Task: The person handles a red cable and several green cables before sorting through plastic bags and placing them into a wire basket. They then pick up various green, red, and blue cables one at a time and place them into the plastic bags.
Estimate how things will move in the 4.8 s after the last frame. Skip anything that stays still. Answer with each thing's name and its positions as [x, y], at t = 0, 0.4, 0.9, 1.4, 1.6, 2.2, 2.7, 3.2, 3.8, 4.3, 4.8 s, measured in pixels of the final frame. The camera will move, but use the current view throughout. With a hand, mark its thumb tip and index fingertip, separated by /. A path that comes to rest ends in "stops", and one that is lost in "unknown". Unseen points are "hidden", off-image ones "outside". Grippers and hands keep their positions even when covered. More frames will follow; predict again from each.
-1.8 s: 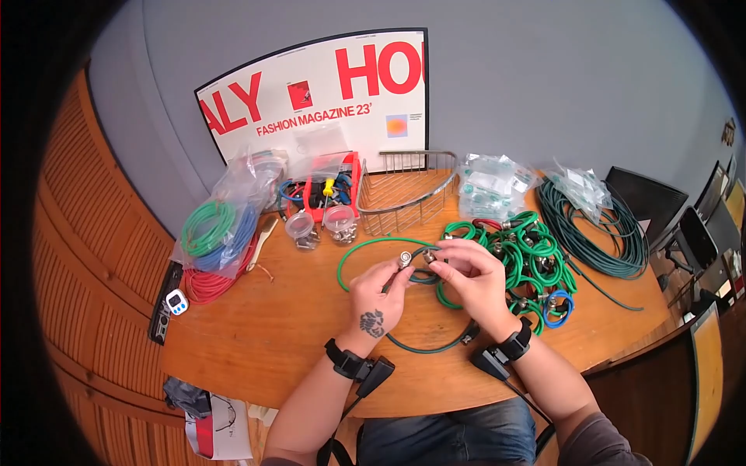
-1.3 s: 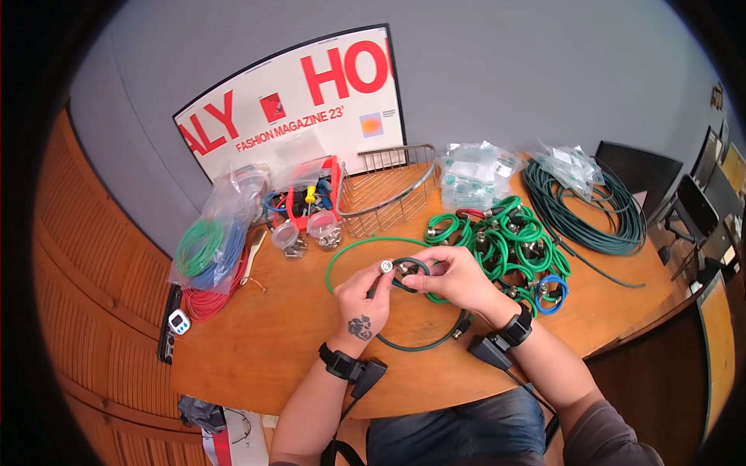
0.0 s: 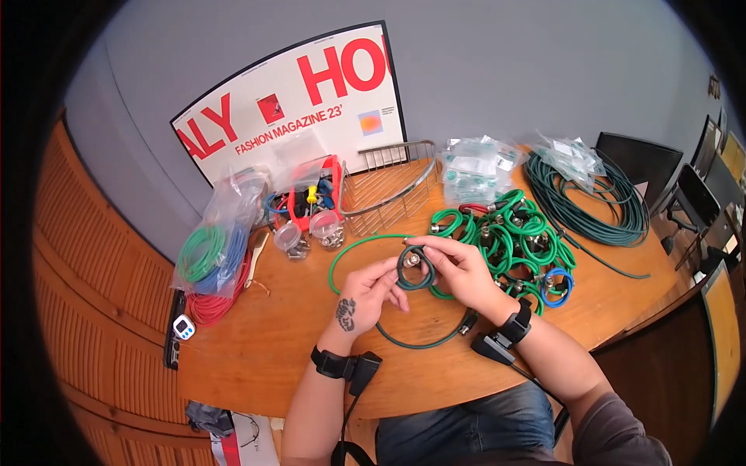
dark green short cable: [415, 268] [421, 260] [455, 231] [372, 305] stops
dark green short cable: [417, 346] [417, 346] [417, 346] [397, 339] [382, 331] [353, 320] [420, 319] [388, 243] [379, 237] [380, 252] [408, 268]
left hand: [396, 272]/[409, 261] [390, 260]/[406, 251] [381, 282]/[378, 266] [352, 261]/[356, 252] [312, 251]/[320, 239] [288, 251]/[299, 237] [382, 267]/[379, 252] [333, 245]/[331, 234] [324, 242]/[330, 236] [333, 246]/[328, 242] [374, 257]/[378, 253]
right hand: [427, 255]/[411, 242] [432, 243]/[417, 234] [465, 230]/[460, 216] [438, 293]/[429, 282] [449, 288]/[442, 280] [443, 275]/[421, 268] [454, 225]/[448, 192] [432, 242]/[428, 232] [422, 258]/[412, 267] [440, 235]/[439, 217] [436, 239]/[429, 223]

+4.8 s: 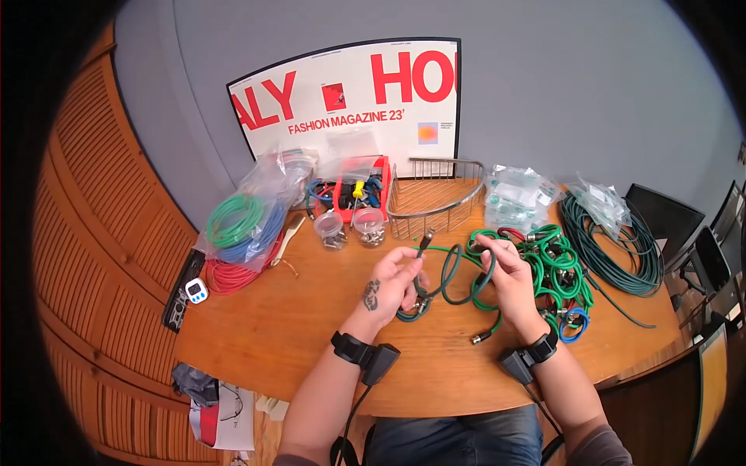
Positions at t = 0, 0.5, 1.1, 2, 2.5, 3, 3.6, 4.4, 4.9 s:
dark green short cable: [453, 277] [454, 285] [428, 281] [434, 269] [445, 261] [438, 269] [437, 272] [447, 280] [448, 283]
left hand: [419, 261]/[422, 258] [441, 280]/[438, 270] [439, 270]/[436, 269] [413, 256]/[410, 249] [427, 265]/[426, 253] [427, 265]/[425, 254] [421, 266]/[419, 253] [428, 266]/[426, 264] [430, 269]/[430, 265]
right hand: [482, 255]/[477, 240] [468, 269]/[474, 260] [464, 283]/[447, 269] [450, 292]/[454, 293] [460, 275]/[461, 282] [453, 284]/[449, 282] [451, 290]/[443, 268] [458, 281]/[451, 264] [451, 284]/[446, 269]

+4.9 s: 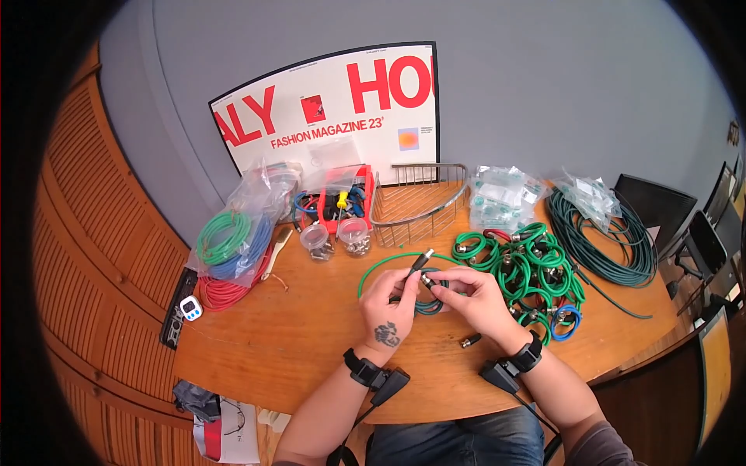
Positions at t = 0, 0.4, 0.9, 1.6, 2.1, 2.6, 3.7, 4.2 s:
dark green short cable: [429, 290] [438, 290] [439, 291] [455, 288] [465, 280] [443, 305] stops
bright green short cable: [396, 256] [396, 256] [396, 256] [396, 256] [396, 256] [413, 253] [435, 187] [443, 238]
left hand: [413, 276]/[413, 272] [420, 278]/[418, 272] [415, 272]/[413, 268] [428, 288]/[438, 283] [394, 259]/[407, 257] [369, 291]/[358, 275] [363, 247]/[368, 246] [407, 268]/[409, 260]
right hand: [435, 289]/[429, 276] [443, 285]/[443, 276] [434, 288]/[426, 272] [463, 264]/[449, 263] [464, 264]/[454, 263] [465, 277]/[460, 273] [514, 233]/[516, 214] [496, 243]/[485, 237]

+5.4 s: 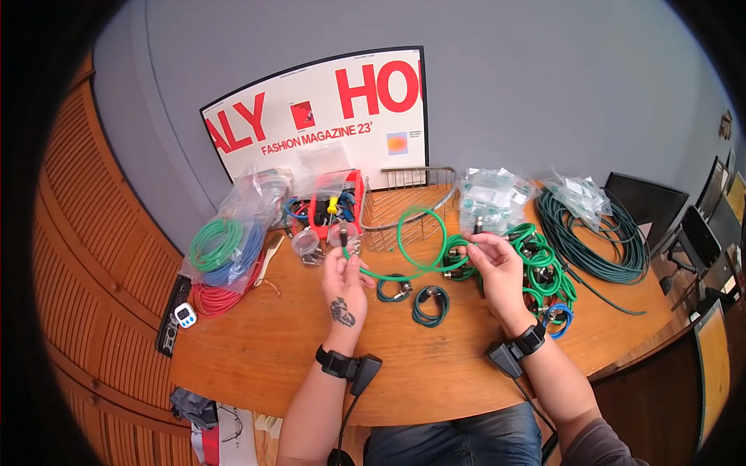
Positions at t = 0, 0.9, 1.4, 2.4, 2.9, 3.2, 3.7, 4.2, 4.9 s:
bright green short cable: [421, 242] [417, 313] [418, 296] [420, 278] [432, 281] [438, 297] [437, 289] [445, 286] [437, 281]
left hand: [351, 256]/[349, 245] [408, 278]/[411, 264] [388, 261]/[388, 272] [386, 268]/[388, 270] [409, 297]/[417, 284] [422, 305]/[430, 293] [416, 301]/[425, 296] [443, 320]/[446, 317] [430, 303]/[443, 286]
right hand: [471, 248]/[471, 236] [427, 306]/[423, 295] [439, 276]/[439, 269] [442, 274]/[446, 272] [449, 267]/[453, 264] [445, 274]/[448, 262] [449, 269]/[443, 261] [460, 262]/[456, 255] [453, 265]/[454, 258]

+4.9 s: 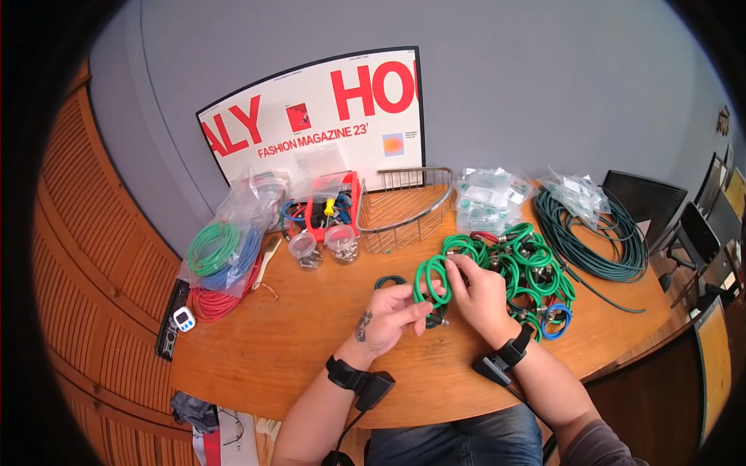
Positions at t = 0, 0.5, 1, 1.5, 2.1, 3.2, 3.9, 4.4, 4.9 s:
dark green short cable: [389, 284] hidden hidden hidden hidden hidden [396, 290] [415, 280] [421, 276]
dark green short cable: [434, 316] [434, 316] [434, 316] [434, 316] [434, 316] [434, 316] [434, 316] [434, 316] [424, 303]
bright green short cable: [432, 283] [421, 278] [418, 289] [416, 288] [425, 292] [426, 286] [441, 289] [449, 288] [457, 288]
left hand: [427, 305]/[440, 287] [406, 289]/[417, 282] [393, 283]/[407, 286] [396, 283]/[407, 287] [409, 287]/[421, 289] [413, 289]/[409, 276] [393, 275]/[397, 272] [394, 285]/[399, 280] [388, 285]/[393, 284]
right hand: [450, 266]/[451, 259] [443, 272]/[438, 271] [438, 280]/[430, 274] [441, 282]/[430, 262] [429, 287]/[422, 259] [433, 284]/[431, 255] [444, 278]/[445, 267] [443, 286]/[438, 281] [425, 304]/[419, 301]

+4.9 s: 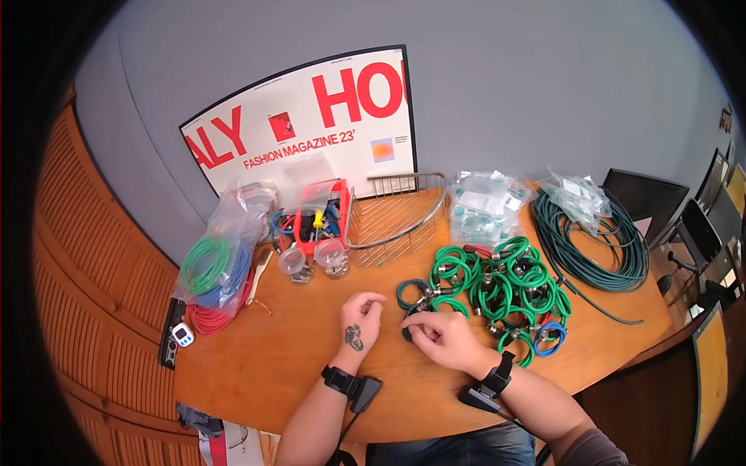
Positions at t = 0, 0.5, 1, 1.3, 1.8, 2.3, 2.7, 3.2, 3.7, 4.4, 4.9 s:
clear plastic bag with label: [478, 204] [478, 204] [478, 204] [478, 204] [478, 204] [486, 191] [518, 176] [563, 221] [577, 226] [542, 245] [540, 258]
coiled green cable: hidden [511, 251] [511, 251] [511, 251] [511, 251] [511, 251] [511, 251] [511, 251] [511, 251] [498, 213] [505, 238]
left hand: [378, 301]/[383, 300] [383, 308]/[389, 307] [383, 307]/[388, 306] [382, 306]/[387, 305] [439, 253]/[444, 247] [509, 215]/[495, 210] [517, 182]/[516, 168] [548, 192]/[545, 185] [531, 224]/[524, 223] [509, 214]/[505, 200] [519, 225]/[513, 223]
right hand: [413, 329]/[407, 325] [415, 331]/[408, 325] [411, 342]/[400, 333] [551, 235]/[540, 231] [571, 233]/[559, 226] [568, 238]/[555, 230] [570, 238]/[559, 227] [586, 237]/[573, 214] [587, 230]/[579, 220] [565, 241]/[561, 236] [566, 237]/[559, 235]

